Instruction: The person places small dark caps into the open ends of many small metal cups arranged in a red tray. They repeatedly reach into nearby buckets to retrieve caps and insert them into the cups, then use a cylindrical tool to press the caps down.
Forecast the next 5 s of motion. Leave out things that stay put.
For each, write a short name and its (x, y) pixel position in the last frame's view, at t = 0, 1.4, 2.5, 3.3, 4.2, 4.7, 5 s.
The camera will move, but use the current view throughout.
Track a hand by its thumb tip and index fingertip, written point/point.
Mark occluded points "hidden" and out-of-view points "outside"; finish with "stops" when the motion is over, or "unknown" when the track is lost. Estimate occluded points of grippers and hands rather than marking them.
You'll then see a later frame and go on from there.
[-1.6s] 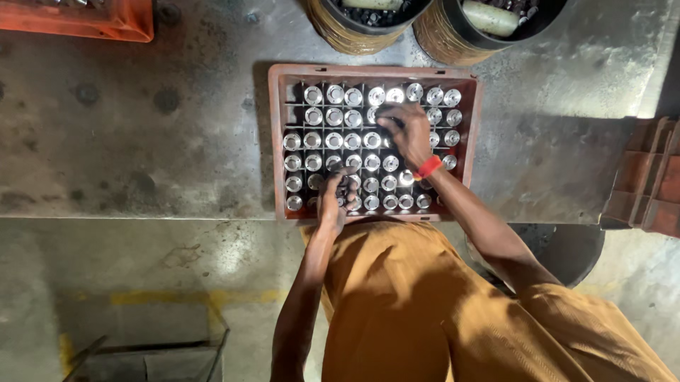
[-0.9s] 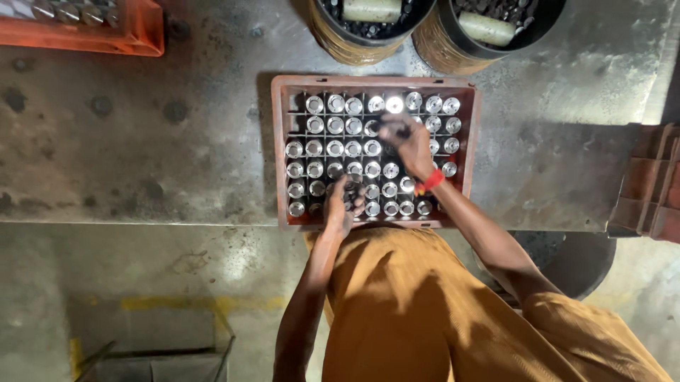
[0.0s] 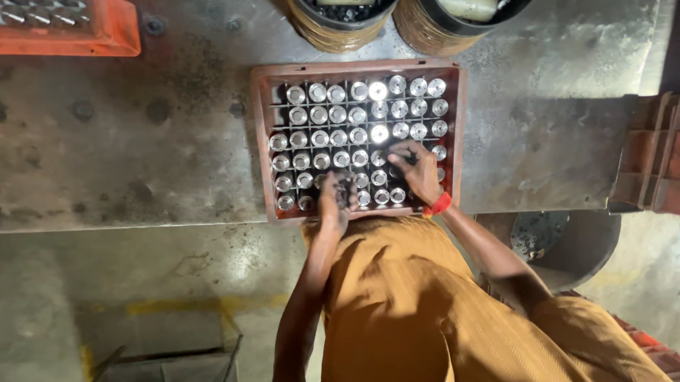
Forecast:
handful of small dark caps: (343, 191) (358, 178) (347, 172) hidden hidden hidden hidden
left hand: (332, 173)/(350, 175) (360, 172)/(352, 150) (335, 156)/(348, 143) (344, 165)/(370, 155) (305, 186)/(325, 178) (300, 186)/(315, 177) (303, 179)/(321, 170)
right hand: (387, 161)/(389, 151) (369, 174)/(361, 157) (376, 112)/(378, 108) (383, 175)/(381, 163) outside unknown

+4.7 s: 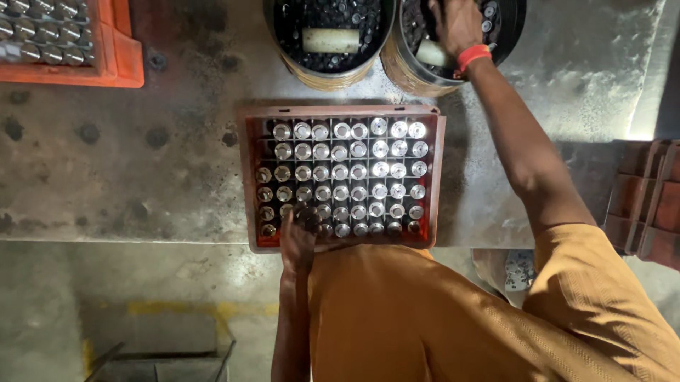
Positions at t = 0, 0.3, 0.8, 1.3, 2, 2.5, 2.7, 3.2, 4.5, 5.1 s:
handful of small dark caps: hidden hidden (353, 194) (354, 208) (343, 205) (356, 209) (358, 206) (342, 202) (365, 212) (375, 219)
left hand: (289, 210)/(305, 202) (292, 204)/(311, 196) (343, 185)/(360, 179) (351, 188)/(364, 190) (338, 191)/(351, 191) (357, 192)/(363, 184) (360, 191)/(365, 186) (340, 183)/(352, 178) (360, 192)/(363, 189) (376, 204)/(380, 201)

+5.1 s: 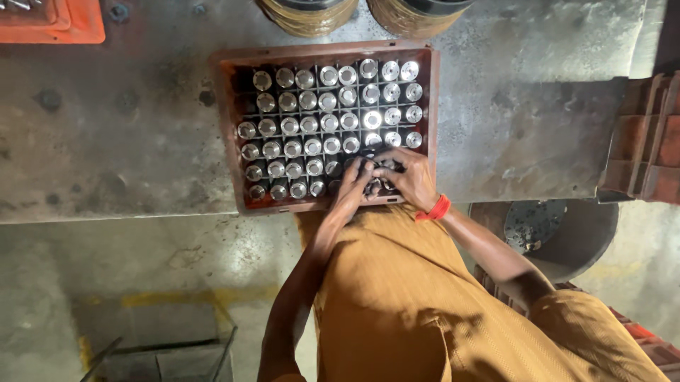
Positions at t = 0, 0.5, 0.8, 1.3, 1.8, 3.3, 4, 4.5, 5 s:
handful of small dark caps: (369, 180) (352, 178) (352, 173) (352, 167) (354, 164) (344, 157) (362, 171) (353, 174) (372, 169)
left hand: (369, 164)/(373, 162) (350, 160)/(357, 160) (353, 158)/(356, 154) (346, 153)/(357, 150) (356, 148)/(361, 145) (334, 137)/(343, 137) (359, 154)/(370, 152) (344, 154)/(358, 157) (380, 157)/(383, 149)
right hand: (375, 174)/(379, 160) (397, 145)/(396, 138) (388, 138)/(390, 127) (397, 120)/(397, 114) (378, 147)/(374, 127) (387, 71)/(388, 64) (403, 150)/(407, 135) (410, 138)/(418, 131) (391, 156)/(390, 146)

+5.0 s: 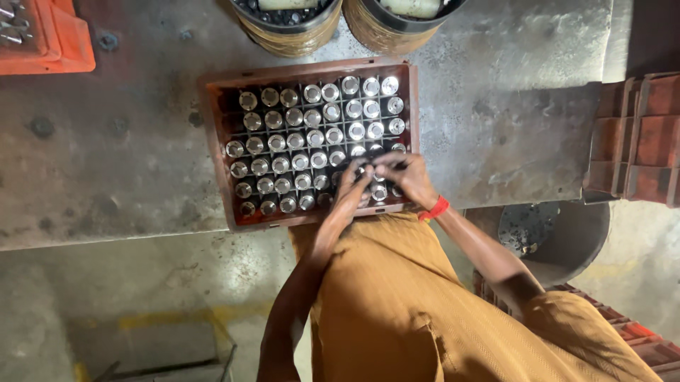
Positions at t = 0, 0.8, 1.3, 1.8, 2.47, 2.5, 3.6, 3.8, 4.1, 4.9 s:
cream cylindrical pressing tool: (411, 5) (411, 5) (411, 5) (411, 5) (411, 5) (411, 5) (405, 1) outside (451, 60) (417, 176)
handful of small dark caps: (361, 180) (354, 181) (345, 181) (356, 178) hidden hidden hidden hidden hidden hidden
left hand: (369, 169)/(372, 161) (355, 166)/(362, 153) (340, 160)/(352, 157) (359, 167)/(362, 151) (334, 169)/(340, 163) (332, 167)/(340, 162) (236, 163)/(201, 161) (238, 172)/(207, 167) (226, 176)/(204, 174) (216, 179)/(199, 181)
right hand: (379, 167)/(378, 158) (376, 159)/(371, 148) (391, 103)/(397, 96) (369, 163)/(365, 155) (385, 77)/(388, 69) (386, 75)/(388, 68) (401, 11)/outside outside (467, 41)/(469, 9) (411, 188)/(418, 153)

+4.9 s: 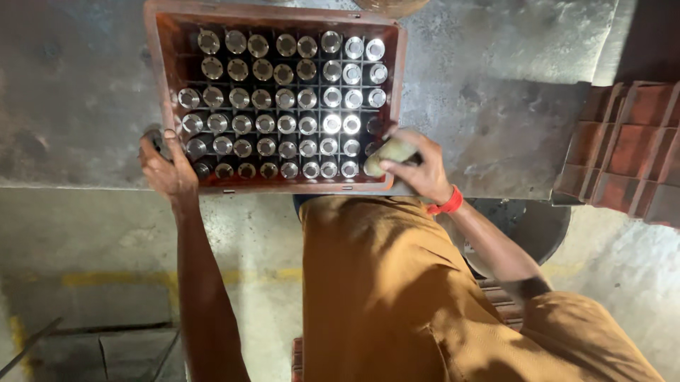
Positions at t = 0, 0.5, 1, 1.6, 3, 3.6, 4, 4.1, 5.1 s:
cream cylindrical pressing tool: (391, 154) (390, 159) (388, 121) (390, 70) (382, 38) (384, 23) (359, 84) (362, 87) (379, 100)
left hand: (170, 130)/(151, 130) (167, 132)/(149, 132) (168, 132)/(162, 131) (172, 131)/(161, 130) (178, 127)/(171, 130) (176, 127)/(170, 130) (177, 130)/(169, 123) (178, 133)/(174, 136) (183, 129)/(179, 131)
right hand: (384, 166)/(396, 130) (382, 175)/(386, 164) (382, 128)/(394, 107) (391, 67)/(406, 34) (367, 56)/(384, 21) (366, 33)/outside (344, 100)/(350, 74) (355, 103)/(364, 80) (363, 111)/(383, 92)

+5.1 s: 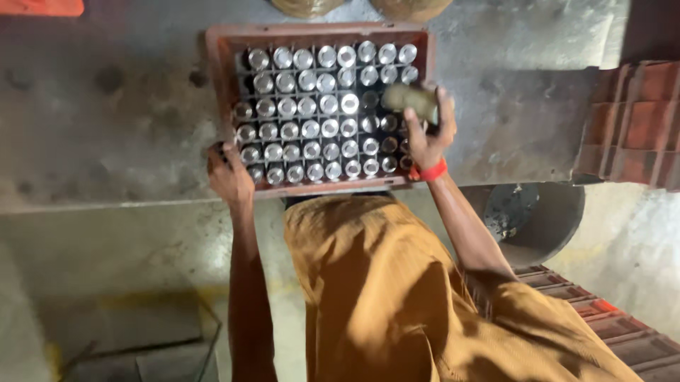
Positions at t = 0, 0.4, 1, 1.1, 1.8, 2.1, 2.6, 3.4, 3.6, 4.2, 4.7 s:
red tray of metal cups: (322, 109) (325, 106) (321, 107) (324, 105) (323, 108) (325, 106) (330, 105) (332, 103) (335, 107) (337, 106) (332, 104)
cream cylindrical pressing tool: (410, 100) (399, 94) (397, 145) (406, 146) (395, 151) (410, 139) (382, 143) (352, 166) (356, 123) (355, 96) (368, 76)
left hand: (229, 144)/(223, 146) (227, 140)/(219, 142) (225, 141)/(220, 142) (225, 141)/(220, 143) (227, 141)/(215, 142) (229, 144)/(200, 139) (231, 142)/(201, 138) (234, 143)/(211, 139) stops
right hand: (395, 111)/(414, 92) (403, 96)/(419, 67) (400, 150)/(416, 131) (397, 160)/(411, 142) (389, 163)/(406, 148) (402, 151)/(419, 134) (371, 162)/(380, 148) (354, 172)/(354, 159) (349, 141)/(359, 123) (348, 112)/(358, 90) (363, 91)/(375, 64)

